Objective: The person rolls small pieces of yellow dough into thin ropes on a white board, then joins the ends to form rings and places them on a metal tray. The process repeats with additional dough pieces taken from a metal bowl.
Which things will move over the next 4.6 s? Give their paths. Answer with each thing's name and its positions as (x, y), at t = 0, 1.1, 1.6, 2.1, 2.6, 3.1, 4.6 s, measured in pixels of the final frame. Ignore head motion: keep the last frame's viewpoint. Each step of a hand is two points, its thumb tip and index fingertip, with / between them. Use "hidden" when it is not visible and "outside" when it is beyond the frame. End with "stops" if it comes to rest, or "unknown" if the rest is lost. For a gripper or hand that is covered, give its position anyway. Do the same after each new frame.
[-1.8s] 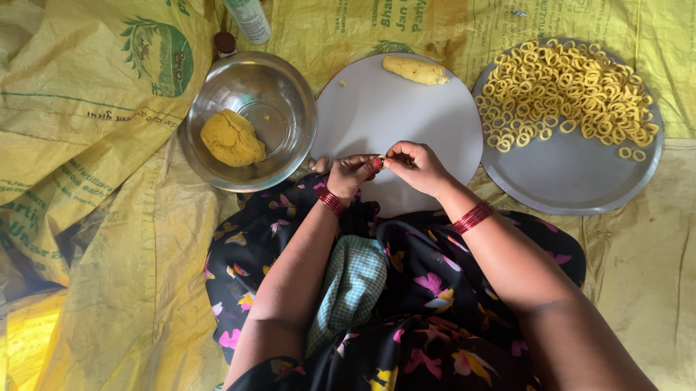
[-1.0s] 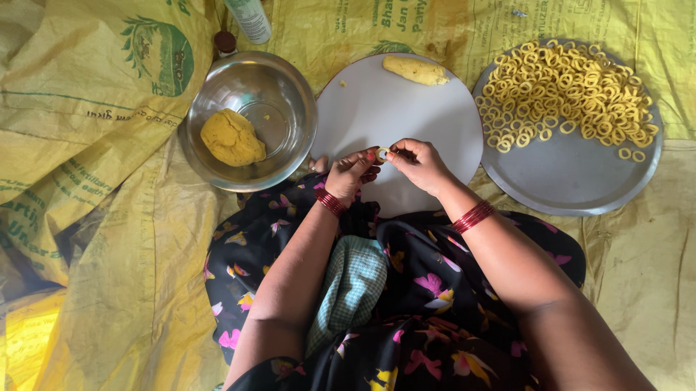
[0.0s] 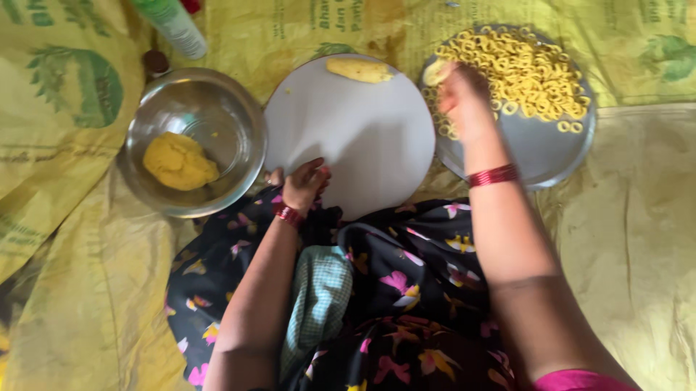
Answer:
thin yellow dough strip: hidden hidden (401, 140) (371, 142) (362, 159) stops
left hand: (323, 171)/(322, 160) (318, 172)/(320, 167) (320, 171)/(322, 166) (334, 181)/(333, 181) (337, 171)/(334, 177) stops
right hand: (447, 67)/(450, 74) (508, 109)/(498, 121) (404, 148)/(399, 136) (371, 134)/(366, 133) (381, 86)/(389, 69) (382, 85)/(387, 78) (394, 87)/(399, 70)

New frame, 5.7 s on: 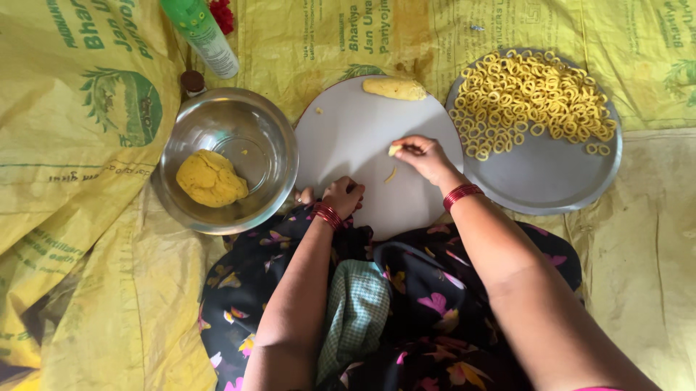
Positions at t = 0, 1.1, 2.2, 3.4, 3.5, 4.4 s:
small yellow dough piece: (395, 149) (406, 154) (393, 168) (377, 187) (386, 172) (406, 153)
left hand: (363, 187)/(359, 191) (326, 197)/(315, 186) (331, 196)/(319, 187) (330, 197)/(320, 187) (331, 197)/(320, 187) (370, 207)/(381, 180)
right hand: (397, 154)/(395, 145) (405, 151)/(408, 146) (397, 203)/(389, 172) (365, 223)/(381, 180) (369, 198)/(396, 161) (402, 184)/(401, 149)

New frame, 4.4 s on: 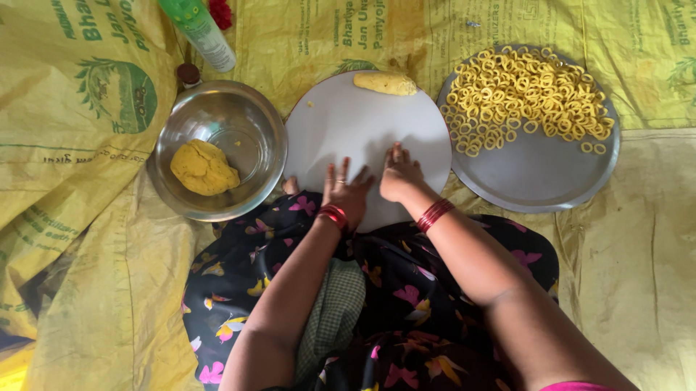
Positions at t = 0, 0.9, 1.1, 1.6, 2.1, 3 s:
small yellow dough piece: (396, 148) (407, 158) (404, 159) (397, 161) hidden hidden
left hand: (360, 201)/(371, 175) (285, 181)/(275, 169) (297, 188)/(294, 181) (305, 179)/(303, 171) (316, 188)/(312, 179) (315, 187)/(312, 181)
right hand: (391, 178)/(391, 144) (390, 183)/(388, 150) (412, 155)/(423, 122) (407, 141)/(419, 132) (351, 188)/(376, 155) (340, 200)/(360, 159)

